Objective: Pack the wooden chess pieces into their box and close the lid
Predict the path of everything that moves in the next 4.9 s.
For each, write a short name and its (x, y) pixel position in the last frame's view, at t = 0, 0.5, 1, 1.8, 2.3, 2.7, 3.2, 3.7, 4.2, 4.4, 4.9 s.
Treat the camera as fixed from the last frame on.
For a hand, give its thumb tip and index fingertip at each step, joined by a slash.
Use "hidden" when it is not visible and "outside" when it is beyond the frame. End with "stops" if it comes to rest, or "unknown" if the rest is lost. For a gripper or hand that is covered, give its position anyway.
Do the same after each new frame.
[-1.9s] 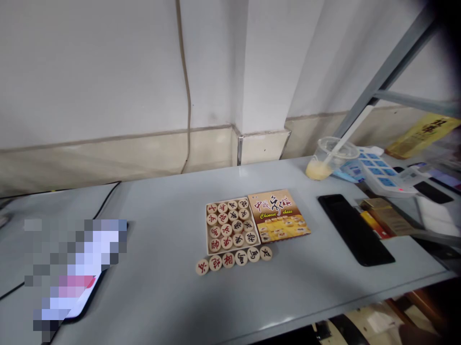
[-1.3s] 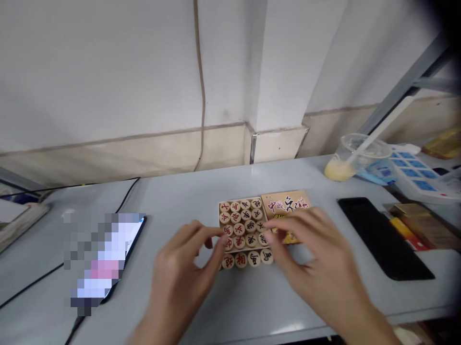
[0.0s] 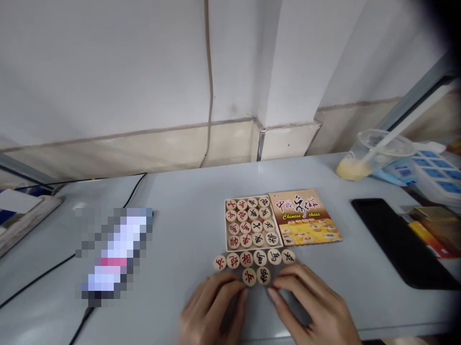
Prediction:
red soldier wooden chess piece: (233, 229) (235, 232) (236, 236) (236, 276) stops
black soldier wooden chess piece: (269, 225) (269, 228) (270, 231) (278, 273) stops
red-character wooden chess piece: (245, 228) (245, 228) (245, 228) (245, 228) (245, 228) (244, 231) (220, 256) (221, 268) (221, 279) stops
black chariot wooden chess piece: (256, 226) (256, 226) (256, 226) (256, 226) (256, 226) (257, 227) (285, 251) (294, 275) stops
left hand: (237, 291)/(246, 288) (234, 238)/(240, 218) (234, 238)/(237, 227) (227, 293)/(236, 287) (232, 243)/(235, 229) (240, 237)/(241, 222) (219, 267)/(216, 251) unknown
right hand: (280, 289)/(274, 292) (270, 238)/(260, 219) (273, 237)/(270, 226) (293, 287)/(284, 285) (271, 243)/(267, 224) (262, 229)/(258, 219) (292, 265)/(290, 248) (300, 288)/(296, 272) (302, 270)/(298, 266) (281, 235)/(273, 228) (268, 213)/(266, 207)

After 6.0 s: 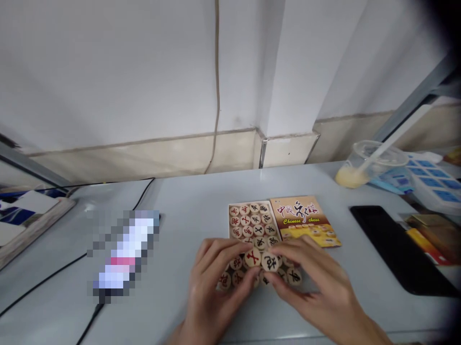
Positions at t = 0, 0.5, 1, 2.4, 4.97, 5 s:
red advisor wooden chess piece: (253, 258) (254, 278) (255, 297) stops
black cannon wooden chess piece: (271, 261) (269, 300) stops
red soldier wooden chess piece: (246, 220) (246, 220) (246, 220) (244, 221) (240, 299) (240, 299)
black soldier wooden chess piece: (256, 218) (256, 218) (256, 218) (256, 219) (286, 296) (286, 296)
right hand: (274, 271)/(272, 255) (282, 306)/(270, 290) (286, 283)/(273, 268) (261, 223)/(255, 209) (308, 270)/(300, 265) (303, 260)/(294, 256)

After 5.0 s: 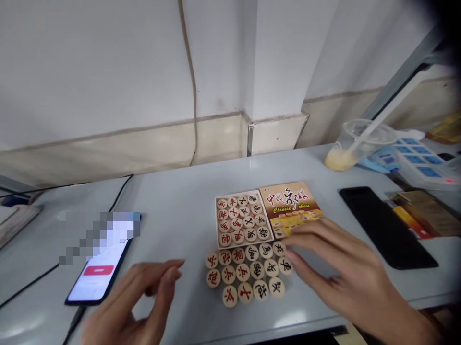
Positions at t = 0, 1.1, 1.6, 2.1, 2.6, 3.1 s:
red horse wooden chess piece: (237, 224) (238, 224) (238, 224) (237, 222) (232, 216) (232, 238)
black advisor wooden chess piece: (249, 222) (248, 221) (248, 223) (248, 220) (243, 214) (245, 232)
right hand: (291, 253)/(283, 249) (247, 224)/(254, 218) (247, 224)/(253, 217) (250, 221)/(252, 215) (250, 216)/(245, 208) (255, 236)/(243, 224)

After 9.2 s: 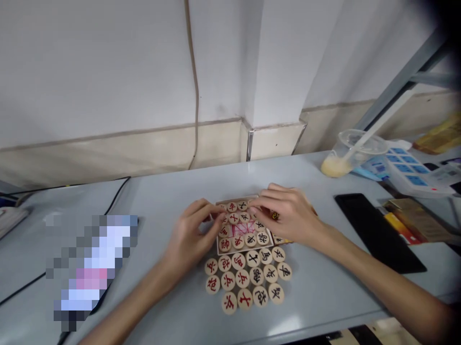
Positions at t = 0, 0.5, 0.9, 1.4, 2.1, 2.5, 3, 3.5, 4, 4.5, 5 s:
red advisor wooden chess piece: (234, 218) (234, 218) (235, 219) (235, 222) (232, 241) (226, 263) stops
black soldier wooden chess piece: (245, 217) (245, 217) (246, 219) (248, 220) (251, 243) (274, 260) (266, 257) stops
red-character wooden chess piece: (232, 207) (232, 207) (232, 207) (232, 207) (232, 207) (232, 207) (232, 207) (232, 207) (225, 220) (230, 223) (229, 241)
black advisor wooden chess piece: (243, 206) (243, 206) (243, 206) (243, 206) (243, 206) (243, 206) (243, 206) (243, 206) (255, 216) (245, 222) (255, 237)
left hand: (222, 214)/(227, 214) (225, 224)/(232, 215) (231, 225)/(235, 215) (233, 224)/(236, 216) (232, 249)/(231, 233) (224, 271)/(226, 257) (220, 275)/(224, 259) (226, 225)/(232, 217) (229, 222)/(233, 212) (234, 227)/(235, 217) (227, 247)/(229, 235)
right hand: (256, 208)/(251, 209) (252, 221)/(247, 215) (248, 225)/(244, 215) (248, 224)/(246, 217) (259, 252)/(252, 240) (280, 272)/(275, 255) (281, 272)/(275, 254) (257, 214)/(250, 211) (252, 218)/(245, 214) (250, 223)/(246, 218) (264, 243)/(257, 230)

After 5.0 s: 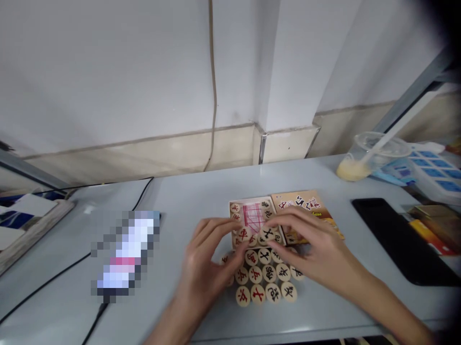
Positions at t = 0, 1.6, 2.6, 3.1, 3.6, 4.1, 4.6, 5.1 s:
red-character wooden chess piece: (243, 235) (226, 261) (226, 261) (226, 261) (226, 261) (226, 261) (226, 261) hidden
black advisor wooden chess piece: (268, 233) (292, 255) stops
red-character wooden chess piece: (237, 216) (237, 216) (237, 216) (236, 217) (245, 219) stops
black-character wooden chess piece: (269, 213) (269, 213) (269, 213) (268, 212) (263, 218) (259, 222) (259, 222) (260, 218)
right hand: (276, 239)/(270, 226) (270, 204)/(267, 209) (271, 208)/(276, 218) (271, 212)/(275, 222) (267, 218)/(262, 220) (262, 225)/(258, 220) (260, 226)/(260, 222) (263, 222)/(258, 213)

